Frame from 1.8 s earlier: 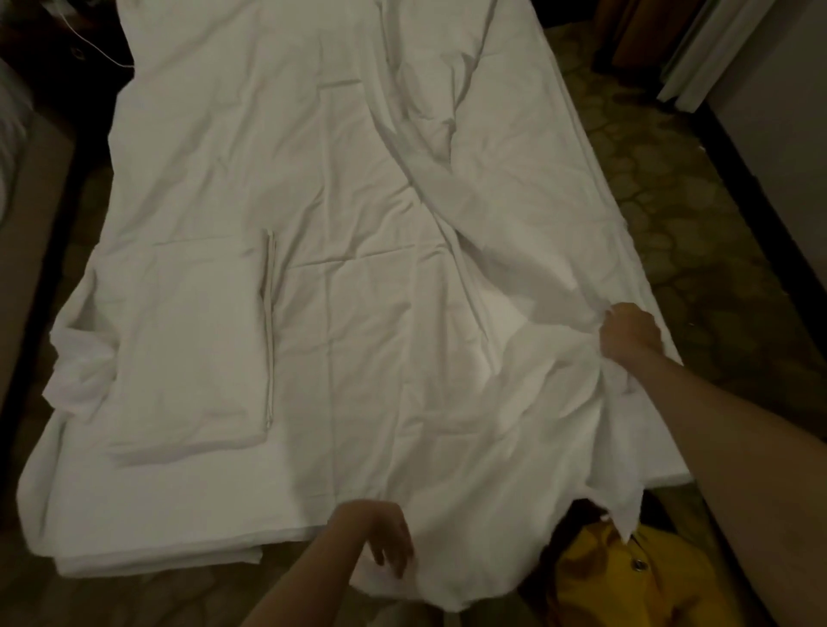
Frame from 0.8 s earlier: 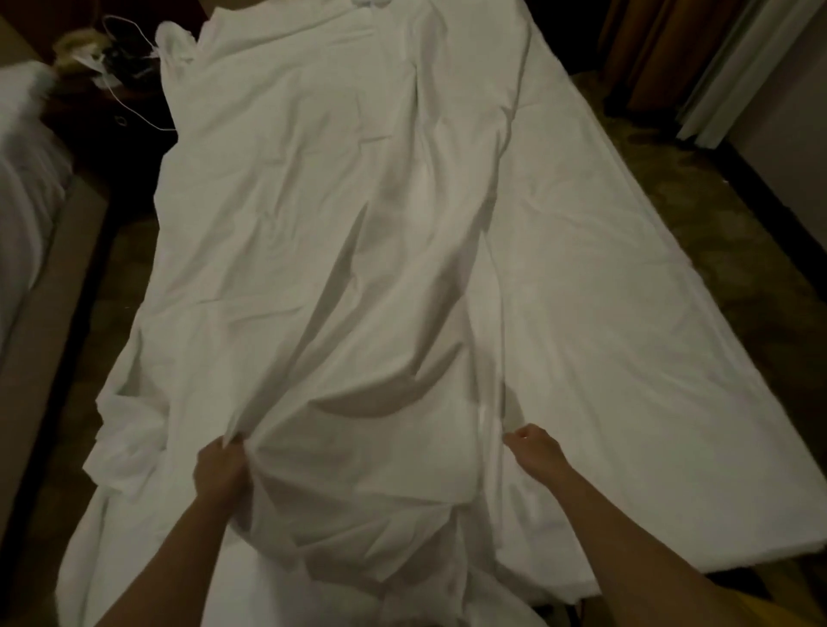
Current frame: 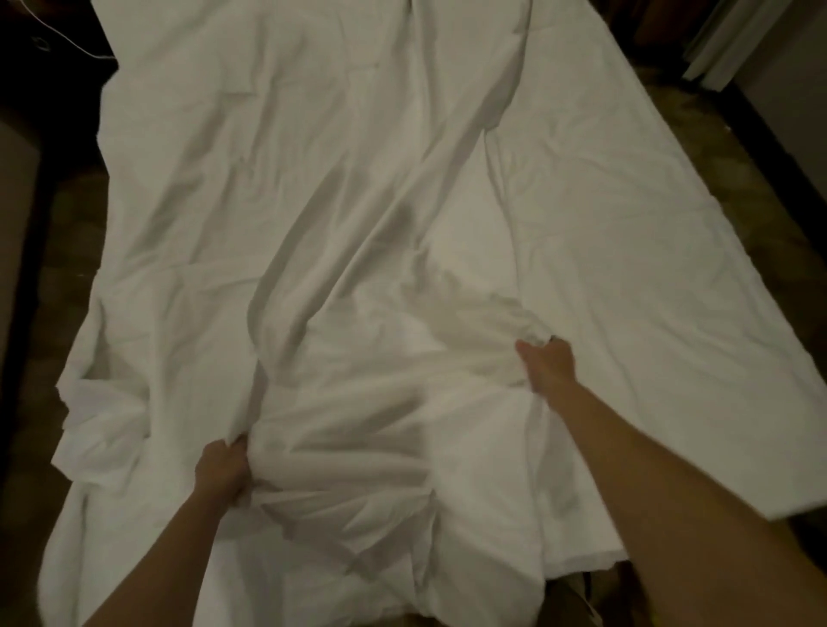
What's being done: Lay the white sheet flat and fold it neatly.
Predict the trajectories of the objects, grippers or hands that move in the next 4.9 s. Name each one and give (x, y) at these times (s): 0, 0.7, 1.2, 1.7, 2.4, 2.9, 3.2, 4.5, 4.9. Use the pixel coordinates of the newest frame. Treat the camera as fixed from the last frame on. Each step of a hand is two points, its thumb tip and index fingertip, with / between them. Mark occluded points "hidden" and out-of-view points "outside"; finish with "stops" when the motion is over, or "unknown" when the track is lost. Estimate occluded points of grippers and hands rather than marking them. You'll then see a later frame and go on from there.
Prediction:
large white sheet: (394, 246) (427, 260) (428, 262) (440, 273) (428, 259) (424, 255) (425, 268) (439, 235) (435, 244)
left hand: (247, 435)/(239, 456) (391, 494)/(389, 489) (422, 542)/(414, 538) (332, 614)/(334, 623) (353, 491)/(324, 483) (361, 386)/(326, 387) (347, 319)/(322, 315) (307, 229)/(310, 246) (323, 243)/(311, 233)
right hand: (518, 345)/(531, 346) (588, 418)/(597, 412) (686, 435)/(688, 438) (709, 582)/(723, 570) (634, 383)/(648, 378) (594, 304)/(595, 321) (538, 246)/(520, 285) (591, 146)/(598, 144) (574, 167)/(584, 183)

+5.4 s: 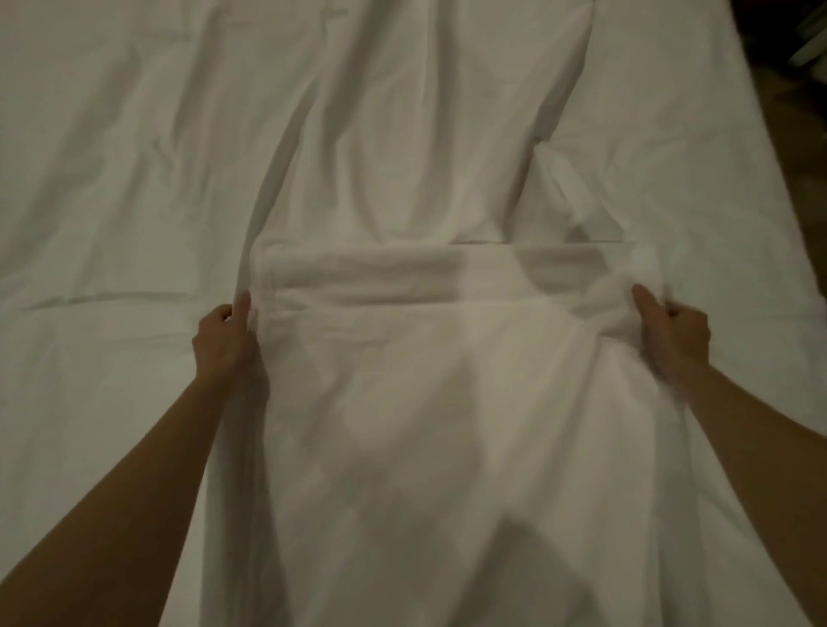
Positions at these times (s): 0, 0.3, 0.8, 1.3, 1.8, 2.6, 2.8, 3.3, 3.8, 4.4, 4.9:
large white sheet: (433, 265) (429, 251) (417, 230) (434, 238) (445, 239) (388, 199) stops
left hand: (253, 295)/(249, 317) (256, 345)/(234, 350) (280, 593)/(248, 592) outside outside unknown
right hand: (636, 287)/(637, 319) (643, 325)/(655, 364) (656, 538)/(660, 537) outside outside unknown

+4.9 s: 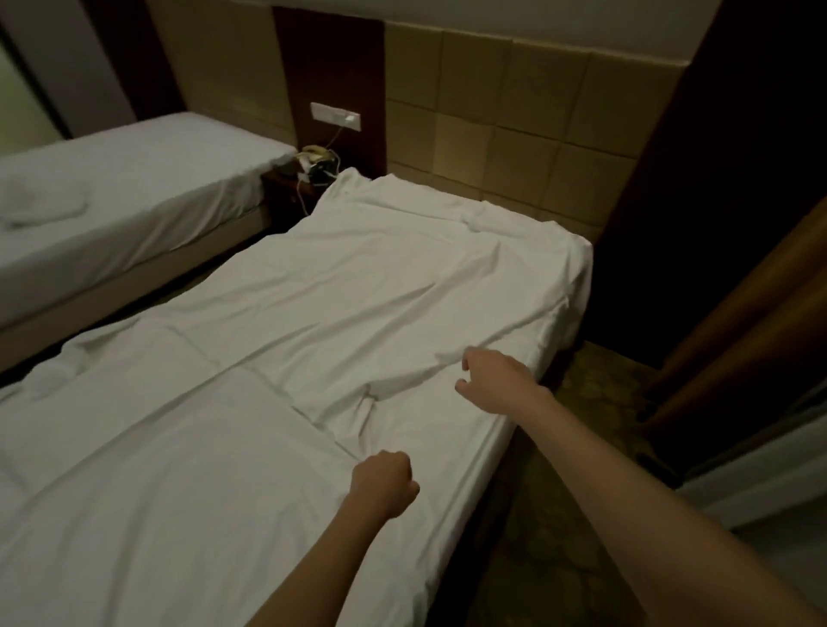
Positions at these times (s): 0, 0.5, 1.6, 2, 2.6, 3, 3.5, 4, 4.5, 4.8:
large white sheet: (329, 368) (329, 368) (329, 368) (316, 395) (334, 383) (336, 391) (354, 399) (350, 395) (331, 403) (306, 421)
left hand: (412, 479)/(403, 476) (400, 348)/(393, 347) (386, 423)/(389, 429) (351, 444)/(353, 448) (345, 459)/(346, 474) (349, 452)/(350, 464) (371, 473)/(373, 480) (349, 491)/(347, 483) (309, 530)/(316, 531) outside
right hand: (455, 375)/(466, 360) (448, 390)/(455, 379) (396, 385)/(399, 384) (393, 385)/(394, 388) (402, 344)/(403, 352) (409, 368)/(414, 376) (452, 378)/(459, 386) unknown

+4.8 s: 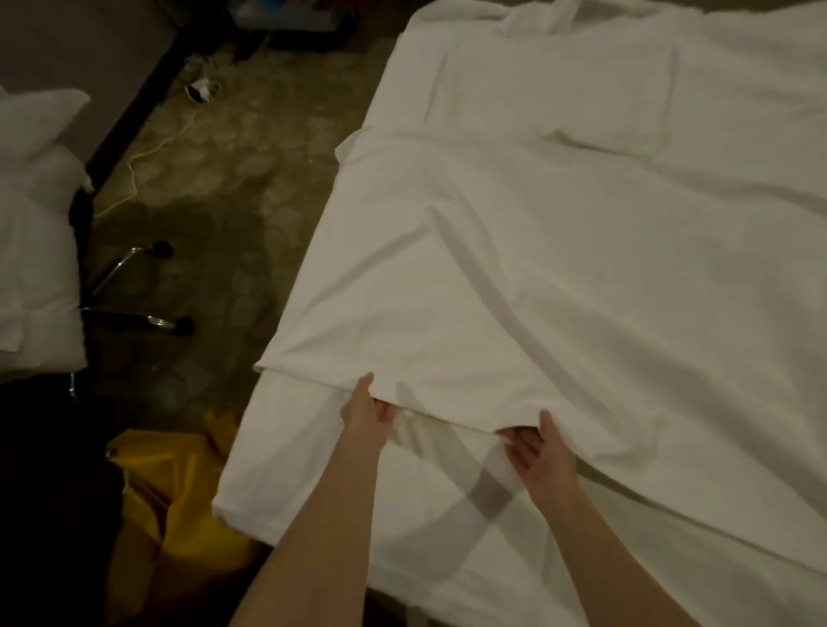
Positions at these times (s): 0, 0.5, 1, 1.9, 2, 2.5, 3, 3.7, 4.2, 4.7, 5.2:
large white sheet: (659, 323) (645, 331) (635, 355) (766, 398) (754, 406) (787, 421) (787, 421) outside outside outside outside
left hand: (380, 376)/(384, 379) (266, 382)/(271, 391) (233, 417)/(233, 412) (783, 567)/(769, 562) (779, 589)/(775, 588) outside outside outside outside outside outside
right hand: (533, 414)/(522, 416) (521, 440)/(518, 452) (500, 468)/(509, 475) outside outside outside outside outside outside outside outside

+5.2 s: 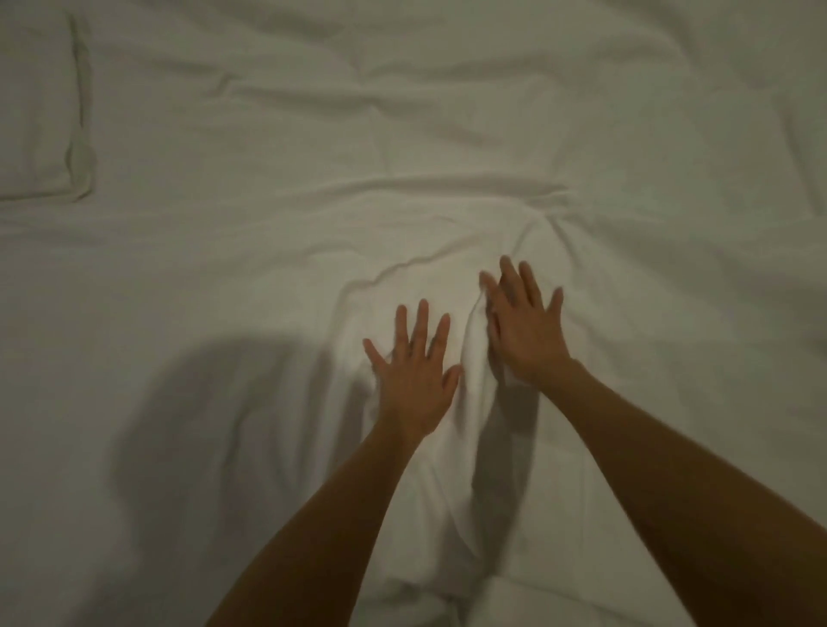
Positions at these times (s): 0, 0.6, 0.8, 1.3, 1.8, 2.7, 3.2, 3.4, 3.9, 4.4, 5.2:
large white sheet: (413, 388) (420, 378) (433, 390) (439, 373) (439, 390) (452, 367) (452, 367) (452, 367) (452, 367) (494, 413) (487, 419)
left hand: (457, 362)/(441, 316) (489, 593)/(469, 517) outside (404, 564)/(411, 561) (453, 626)/(459, 621) (776, 597)/(746, 568) outside outside outside outside outside
right hand: (492, 307)/(488, 269) (547, 520)/(549, 466) (553, 574)/(541, 572) (574, 534)/(568, 512) (678, 564)/(689, 554) outside/(821, 584) outside outside outside outside outside

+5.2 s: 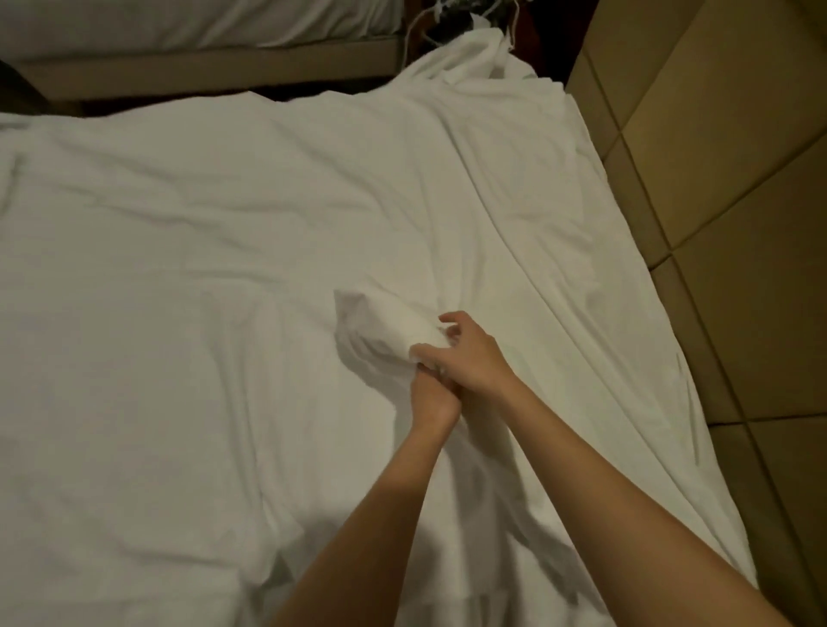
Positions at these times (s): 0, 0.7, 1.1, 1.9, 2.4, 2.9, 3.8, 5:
large white sheet: (239, 446) (226, 422) (240, 398) (234, 404) (216, 400) (215, 404) (197, 382) (224, 364)
right hand: (407, 351)/(432, 322) (508, 189)/(530, 181) (612, 185)/(630, 174) (609, 277)/(609, 283) (601, 383)/(626, 385) (658, 400)/(663, 392) (462, 493)/(476, 501) (176, 540)/(194, 546)

